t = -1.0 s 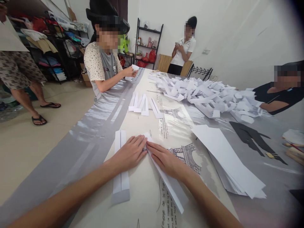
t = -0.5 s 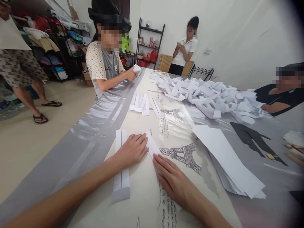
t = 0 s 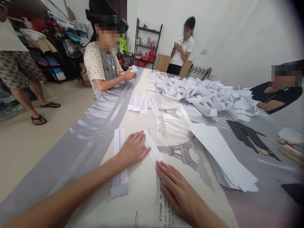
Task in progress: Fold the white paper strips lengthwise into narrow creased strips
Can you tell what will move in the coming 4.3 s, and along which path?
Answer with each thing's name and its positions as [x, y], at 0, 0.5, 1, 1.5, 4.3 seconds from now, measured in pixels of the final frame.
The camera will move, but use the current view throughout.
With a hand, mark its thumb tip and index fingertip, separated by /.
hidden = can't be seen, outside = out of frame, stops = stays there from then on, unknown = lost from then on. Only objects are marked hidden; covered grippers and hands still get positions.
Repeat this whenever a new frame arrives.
white folded paper strip: [158, 161] [161, 162] [161, 164] [159, 161] [186, 162]
left hand: [150, 147]/[146, 136] [158, 154]/[147, 135] [160, 158]/[147, 135] [160, 157]/[148, 135] [151, 153]/[153, 156]
right hand: [165, 184]/[155, 167] [175, 205]/[162, 187] [183, 218]/[169, 203] [170, 176]/[161, 164] [241, 196]/[246, 170]

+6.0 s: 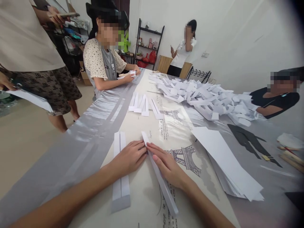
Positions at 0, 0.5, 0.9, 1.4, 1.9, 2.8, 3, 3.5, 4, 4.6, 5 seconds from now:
white folded paper strip: [158, 170] [159, 173] [159, 173] [159, 172] [159, 173] [156, 166] [157, 169] [159, 173] [161, 176] [161, 162] [155, 156]
left hand: [147, 154]/[151, 152] [149, 152]/[151, 140] [149, 154]/[150, 141] [150, 154]/[150, 142] [148, 152]/[150, 142] [154, 152]/[150, 141] [158, 155]/[151, 143] [158, 157]/[152, 142] [158, 157]/[152, 141] [150, 151]/[151, 151] [148, 151]/[146, 158]
right hand: [152, 157]/[146, 146] [149, 161]/[145, 147] [149, 161]/[145, 147] [149, 162]/[146, 147] [149, 163]/[145, 145] [157, 188]/[152, 166] [159, 197]/[157, 174] unknown

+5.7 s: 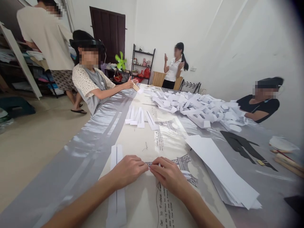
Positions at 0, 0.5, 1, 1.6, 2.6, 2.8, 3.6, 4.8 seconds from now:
white folded paper strip: [151, 168] [150, 169] [151, 162] [149, 159] [142, 157] [142, 159] [140, 156] [145, 161]
left hand: [145, 166]/[141, 173] [145, 167]/[141, 172] [137, 157]/[135, 163] [126, 150]/[125, 157] [121, 143]/[123, 143] [122, 144]/[124, 144] [123, 136]/[122, 138] [129, 146]/[131, 146]
right hand: [153, 168]/[152, 173] [154, 170]/[153, 174] [165, 163]/[165, 170] [172, 161]/[174, 168] [162, 168]/[160, 165] [162, 169]/[163, 171] [157, 178]/[150, 172] [148, 179]/[146, 175]

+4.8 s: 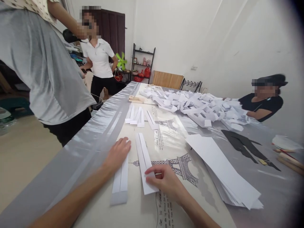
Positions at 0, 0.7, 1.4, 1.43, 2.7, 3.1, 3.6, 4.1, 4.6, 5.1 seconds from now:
white folded paper strip: [145, 160] [137, 172] [137, 167] [137, 167] [136, 169] [136, 169] [136, 169] [136, 168] [135, 170] [134, 166]
left hand: [129, 146]/[130, 145] [134, 151]/[135, 144] [134, 151]/[136, 144] [134, 151]/[135, 144] [135, 151]/[135, 145] [134, 151]/[135, 144] [142, 171]/[146, 159] [143, 180]/[146, 158] [139, 187]/[146, 158] [137, 190]/[146, 159]
right hand: [147, 179]/[145, 175] [148, 209]/[137, 198] [137, 198]/[135, 203] [137, 197]/[135, 203] [133, 213]/[132, 195] [126, 226]/[131, 195] [131, 222]/[132, 194] [133, 220]/[133, 192] [130, 220]/[134, 192] [150, 207]/[141, 199]

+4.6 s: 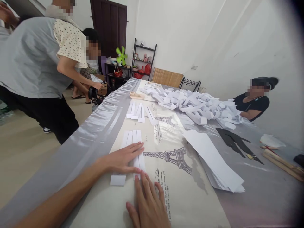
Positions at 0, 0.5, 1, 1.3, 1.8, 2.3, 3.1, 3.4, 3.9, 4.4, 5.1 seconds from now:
white folded paper strip: [138, 156] [137, 154] [145, 152] [173, 138] [158, 116] stops
white paper strip: hidden hidden hidden hidden hidden hidden [206, 154] [206, 156] [172, 138] [155, 166] [152, 167]
left hand: [140, 172]/[146, 149] [138, 175]/[146, 149] [140, 169]/[146, 143] [142, 167]/[148, 143] [142, 168]/[148, 147] [141, 168]/[148, 149] [141, 165]/[148, 147] [141, 166]/[148, 148] [140, 148]/[144, 139] [142, 154]/[146, 150] [141, 155]/[146, 149]
right hand: [133, 199]/[136, 176] [150, 188]/[142, 182] [143, 192]/[143, 176] [169, 157]/[170, 153] [159, 126]/[160, 129] [169, 127]/[168, 127] [197, 142]/[195, 146] [196, 144]/[196, 145] [179, 132]/[178, 135] [154, 145]/[155, 145] [150, 153]/[145, 146]

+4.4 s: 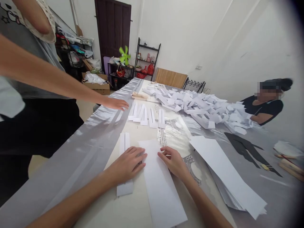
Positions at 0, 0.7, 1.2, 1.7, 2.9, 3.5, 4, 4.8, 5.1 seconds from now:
white paper strip: [159, 179] [157, 180] [155, 179] [154, 179] [153, 179] [154, 180] [152, 177] [157, 180] [153, 162]
left hand: [145, 164]/[150, 159] [144, 164]/[149, 158] [143, 162]/[141, 159] [140, 159]/[140, 162] [145, 160]/[146, 151] [148, 158]/[150, 147] [148, 157]/[149, 146] [146, 156]/[145, 148] [142, 156]/[144, 157]
right hand: [159, 153]/[160, 153] [155, 164]/[148, 154] [146, 173]/[142, 156] [143, 174]/[141, 157] [153, 175]/[146, 159] [154, 176]/[146, 160] [161, 196]/[154, 180] [154, 164]/[153, 163] [160, 159]/[155, 158]

